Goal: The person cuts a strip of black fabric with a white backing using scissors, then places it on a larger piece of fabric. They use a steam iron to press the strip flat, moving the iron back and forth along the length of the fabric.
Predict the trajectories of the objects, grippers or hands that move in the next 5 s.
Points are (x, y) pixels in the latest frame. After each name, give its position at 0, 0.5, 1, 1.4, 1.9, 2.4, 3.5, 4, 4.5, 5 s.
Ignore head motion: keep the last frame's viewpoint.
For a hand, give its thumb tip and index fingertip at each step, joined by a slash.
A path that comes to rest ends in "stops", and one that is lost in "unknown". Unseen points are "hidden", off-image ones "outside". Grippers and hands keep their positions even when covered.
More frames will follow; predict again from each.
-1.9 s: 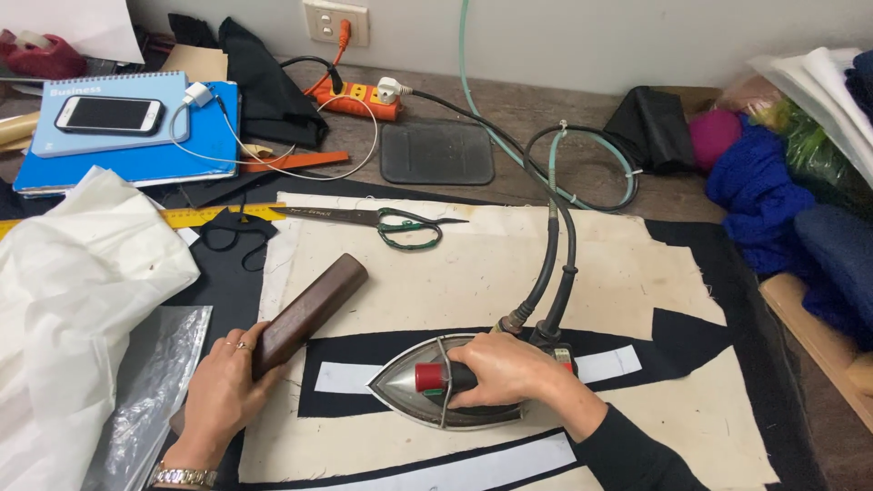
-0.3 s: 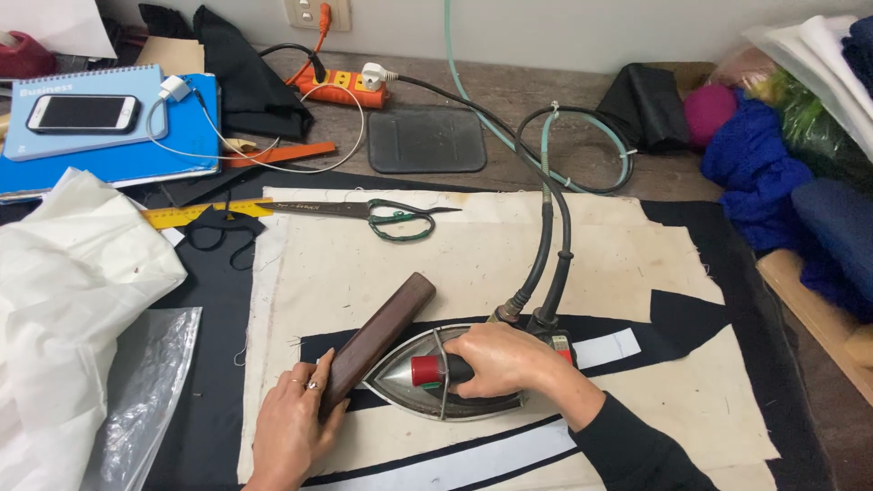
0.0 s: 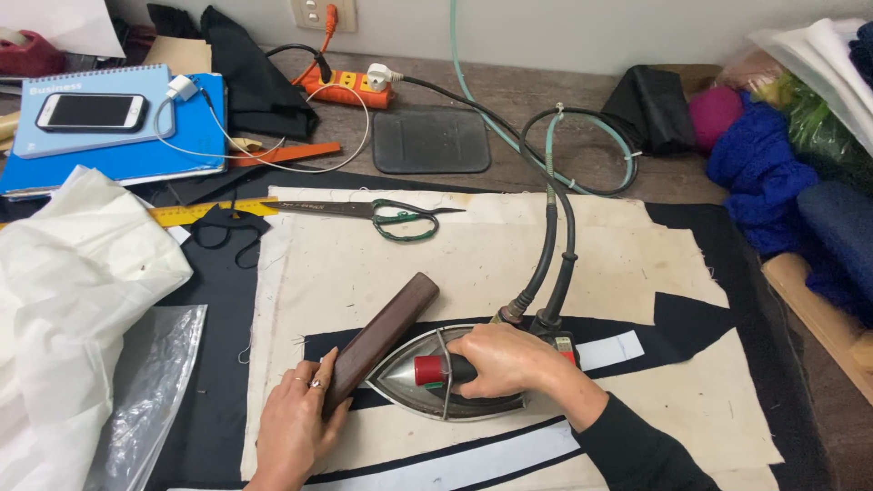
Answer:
dark wooden pressing block: (346, 368) (347, 370) (347, 370) (347, 370) (347, 370) (347, 370) (347, 370) (347, 370) (330, 365) (294, 351)
small black fabric scrap: (228, 228) (228, 228) (228, 228) (231, 222) (238, 230) (220, 240) (225, 247) stops
left hand: (346, 401)/(333, 348) (210, 396)/(193, 385) (199, 353)/(190, 357) (220, 236)/(224, 238) (232, 247)/(232, 233) (216, 257)/(218, 242) (250, 298)/(248, 302) (327, 350)/(319, 314) (324, 399)/(315, 346) (275, 362)/(268, 336)

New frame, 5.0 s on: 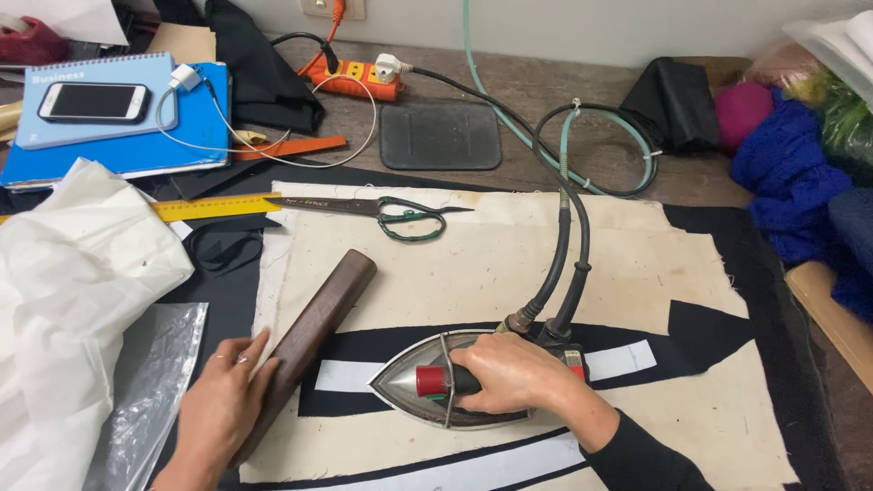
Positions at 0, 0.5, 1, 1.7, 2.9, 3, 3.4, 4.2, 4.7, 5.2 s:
steam iron with red-tipped handle: (475, 378) (475, 379) (475, 379) (476, 379) (475, 378) (476, 379) (475, 381) (474, 382) (473, 384) (536, 368)
dark wooden pressing block: (296, 353) (300, 364) (293, 366) (273, 350) (340, 376) (340, 377) (341, 377) (305, 371) stops
left hand: (275, 367)/(269, 339) (319, 384)/(299, 330) (310, 388)/(294, 334) (292, 370)/(272, 319) (348, 404)/(342, 339) (347, 405)/(343, 339) (351, 404)/(345, 340) (320, 395)/(305, 335) stops
right hand: (457, 403)/(480, 380) (459, 404)/(479, 379) (458, 403)/(477, 378) (456, 403)/(480, 381) (456, 406)/(477, 382) (455, 409)/(476, 383) (453, 418)/(482, 383) (437, 417)/(479, 382) (438, 418)/(481, 382) (516, 414)/(545, 376)

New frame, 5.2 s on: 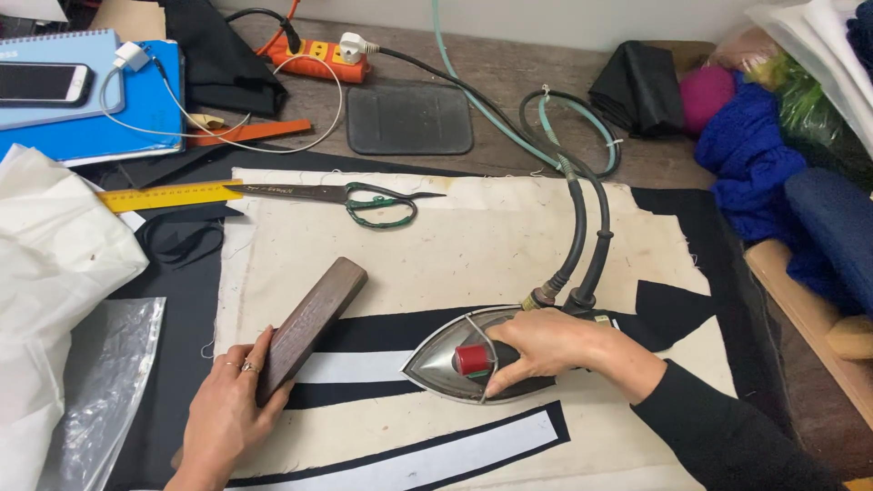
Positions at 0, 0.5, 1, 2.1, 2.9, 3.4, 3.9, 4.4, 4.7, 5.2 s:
dark wooden pressing block: (273, 364) (271, 364) (353, 371) (373, 374) (257, 363) (271, 368) (270, 368) (227, 387) (227, 366) (243, 364)
left hand: (288, 385)/(269, 326) (292, 383)/(270, 326) (368, 392)/(353, 336) (384, 393)/(369, 337) (260, 381)/(289, 334) (295, 390)/(319, 336) (293, 390)/(318, 336) (254, 408)/(276, 351) (257, 375)/(271, 333) (286, 386)/(301, 334)
right hand: (486, 397)/(515, 358) (506, 371)/(514, 358) stops

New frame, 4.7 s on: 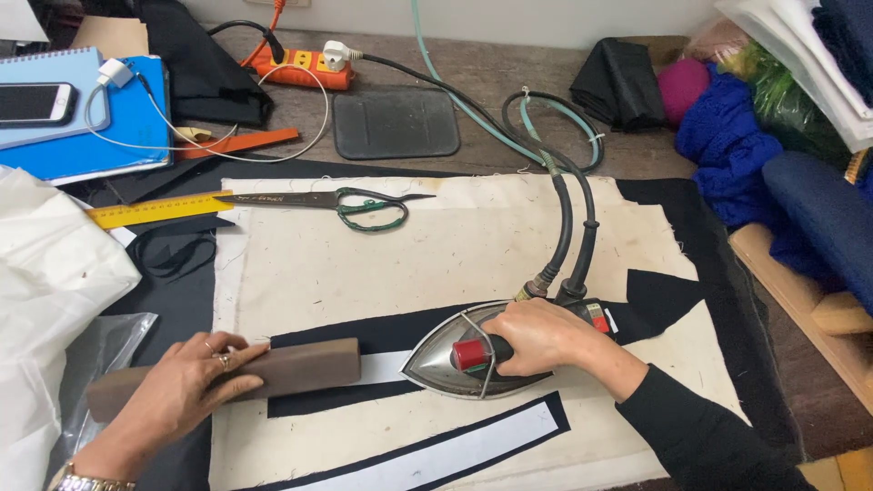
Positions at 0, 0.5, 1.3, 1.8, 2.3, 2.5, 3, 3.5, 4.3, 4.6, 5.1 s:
dark wooden pressing block: (225, 378) (242, 374) (269, 382) stops
left hand: (256, 385)/(268, 342) (286, 394)/(299, 342) (331, 399)/(325, 350) (387, 373)/(358, 354) (393, 390)/(359, 350) (391, 396)/(360, 344) (335, 401)/(311, 349) (331, 404)/(302, 353) (333, 403)/(300, 357) (333, 403)/(300, 355) (347, 401)/(311, 360)

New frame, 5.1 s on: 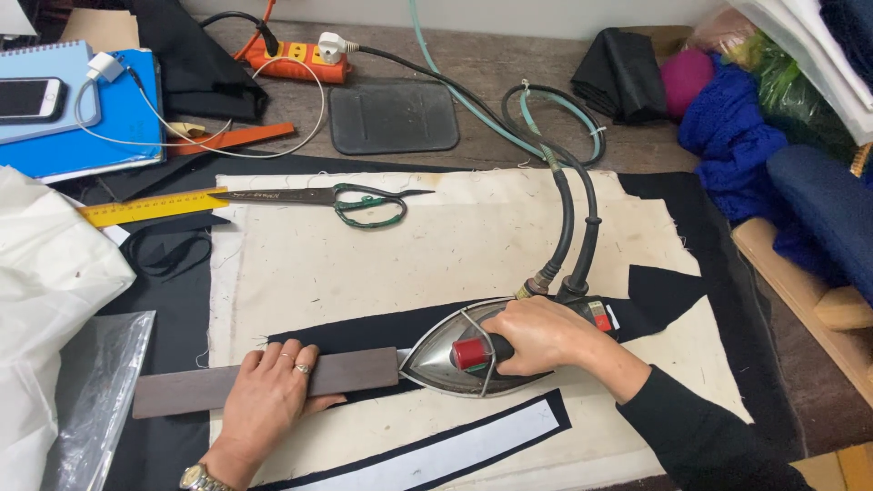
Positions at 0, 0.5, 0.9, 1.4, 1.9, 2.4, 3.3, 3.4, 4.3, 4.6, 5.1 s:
dark wooden pressing block: (266, 382) (265, 383) (265, 383) (266, 383) (267, 383) (236, 391) (222, 372) (223, 368) (250, 386) (265, 384) (267, 384)
left hand: (346, 399)/(310, 359) (370, 395)/(334, 355) (371, 393)/(335, 351) (372, 395)/(336, 352) (339, 401)/(309, 350) (299, 408)/(269, 359) (274, 369)/(267, 331) (276, 361)/(266, 332) (300, 405)/(291, 355) (317, 404)/(310, 355) (374, 400)/(349, 350)

